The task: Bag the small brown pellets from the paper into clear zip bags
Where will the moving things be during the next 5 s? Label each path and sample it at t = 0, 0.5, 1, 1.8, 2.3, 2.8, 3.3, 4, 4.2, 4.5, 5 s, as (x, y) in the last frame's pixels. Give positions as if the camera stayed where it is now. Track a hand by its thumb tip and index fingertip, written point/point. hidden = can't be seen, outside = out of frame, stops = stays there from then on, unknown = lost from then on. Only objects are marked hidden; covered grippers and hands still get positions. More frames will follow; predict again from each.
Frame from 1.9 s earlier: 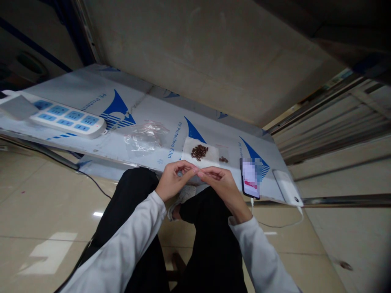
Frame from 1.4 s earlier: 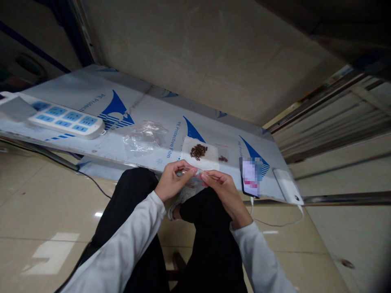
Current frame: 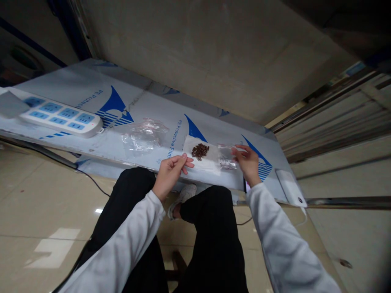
small clear zip bag: hidden hidden (152, 133) (161, 126) (194, 185) (196, 190) (199, 192) (196, 198) (197, 196) (196, 198) (192, 180)
left hand: (189, 155)/(194, 163) (164, 152)/(166, 157) (147, 151)/(152, 160) (149, 147)/(154, 155) (198, 174)/(192, 173) (202, 184)/(194, 184) (201, 186)/(190, 189) (200, 205)/(200, 188) (202, 210)/(200, 187) (200, 207)/(203, 191) (205, 182)/(197, 177)
right hand: (233, 148)/(235, 147) (182, 137)/(180, 136) (160, 138)/(163, 139) (174, 135)/(171, 135) (197, 197)/(193, 190) (204, 188)/(204, 180) (207, 192)/(208, 192) (200, 192)/(195, 189) (195, 196)/(194, 184) (196, 199)/(195, 194) (208, 153)/(210, 147)

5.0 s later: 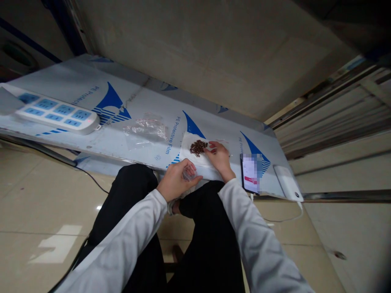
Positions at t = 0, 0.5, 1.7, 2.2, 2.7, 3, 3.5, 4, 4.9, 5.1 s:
left hand: (202, 177)/(194, 172) (198, 174)/(192, 168) (195, 168)/(192, 165) (196, 165)/(189, 161) (196, 166)/(190, 161) (196, 166)/(190, 161) (196, 166)/(190, 161) (197, 173)/(190, 161) (194, 164)/(193, 163) (195, 164)/(192, 163)
right hand: (206, 149)/(208, 143) (206, 147)/(203, 145) (187, 167)/(184, 165) (206, 155)/(203, 153) (205, 156)/(203, 152) (207, 155)/(205, 150) (203, 153)/(202, 149) (187, 171)/(187, 170) (196, 165)/(196, 164) (200, 166)/(199, 165)

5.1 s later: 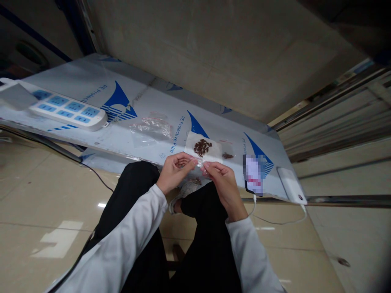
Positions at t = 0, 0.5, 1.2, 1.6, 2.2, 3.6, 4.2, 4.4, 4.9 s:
small clear zip bag: (195, 175) (196, 177) (205, 175) (226, 149) stops
small clear zip bag: hidden hidden hidden hidden (156, 129) (195, 171) (198, 175) (198, 176) (204, 179)
left hand: (200, 162)/(196, 162) (202, 165)/(199, 167) (202, 158)/(209, 171) (206, 164)/(203, 174) (154, 141)/(162, 155) (196, 159)/(191, 164) (204, 180)/(207, 165) (203, 178)/(203, 171) (207, 185)/(208, 173)
right hand: (205, 165)/(203, 164) (203, 165)/(200, 168) (220, 164)/(216, 164) (232, 137)/(243, 131) (166, 131)/(168, 132) (213, 173)/(213, 170) (201, 179)/(202, 178) (202, 178)/(198, 177) (199, 180)/(201, 181)

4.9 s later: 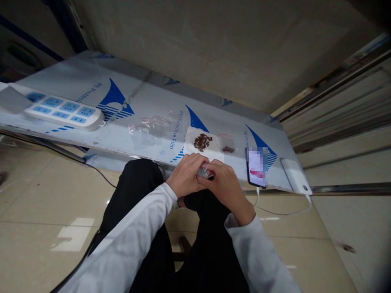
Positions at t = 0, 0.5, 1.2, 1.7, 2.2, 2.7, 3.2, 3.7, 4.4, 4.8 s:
small clear zip bag: (205, 173) (193, 164) (187, 160) (187, 160) (186, 157) (184, 157) (188, 161) (187, 158) (190, 159) (189, 162)
left hand: (208, 180)/(209, 167) (208, 169)/(201, 158) (204, 163)/(195, 153) (201, 162)/(195, 153) (201, 157)/(192, 149) (201, 157)/(192, 150) (198, 162)/(195, 154) (201, 158)/(194, 150) (202, 160)/(197, 153) (200, 165)/(193, 147)
right hand: (199, 175)/(202, 176) (208, 154)/(207, 150) (205, 147)/(204, 144) (192, 159)/(190, 152) (207, 147)/(207, 142) (210, 146)/(208, 142) (195, 159)/(187, 157) (203, 147)/(204, 144) (199, 155)/(198, 153) (197, 158)/(198, 157)

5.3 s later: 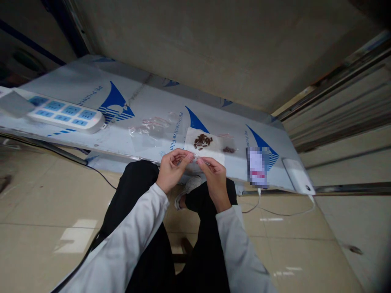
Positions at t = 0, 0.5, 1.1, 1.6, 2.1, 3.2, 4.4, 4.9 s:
small clear zip bag: (193, 168) (192, 174) (193, 175) (195, 172) (195, 176) (228, 145) stops
small clear zip bag: hidden hidden hidden hidden hidden (155, 128) (194, 174) (207, 183)
left hand: (194, 156)/(192, 156) (200, 164)/(196, 164) (204, 163)/(199, 162) (203, 161)/(199, 164) (203, 159)/(199, 167) unknown
right hand: (198, 161)/(198, 161) (205, 167)/(201, 168) (209, 163)/(205, 170) (209, 162)/(204, 167) (208, 162)/(204, 165) (161, 129)/(157, 125) (200, 168)/(195, 165) (217, 177)/(207, 172)

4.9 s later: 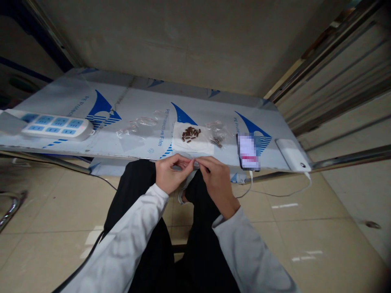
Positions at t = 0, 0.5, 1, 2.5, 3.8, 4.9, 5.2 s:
small clear zip bag: (191, 171) (192, 165) (194, 166) (177, 154) (172, 149) stops
left hand: (194, 162)/(191, 164) (200, 174)/(198, 152) (196, 176)/(197, 158) (185, 151)/(179, 145) (181, 146)/(173, 142) stops
right hand: (201, 164)/(190, 161) (197, 170)/(191, 163) (189, 174)/(187, 167) (175, 150)/(175, 149) (184, 140)/(181, 138) (185, 138)/(187, 137) (186, 136)/(186, 137)

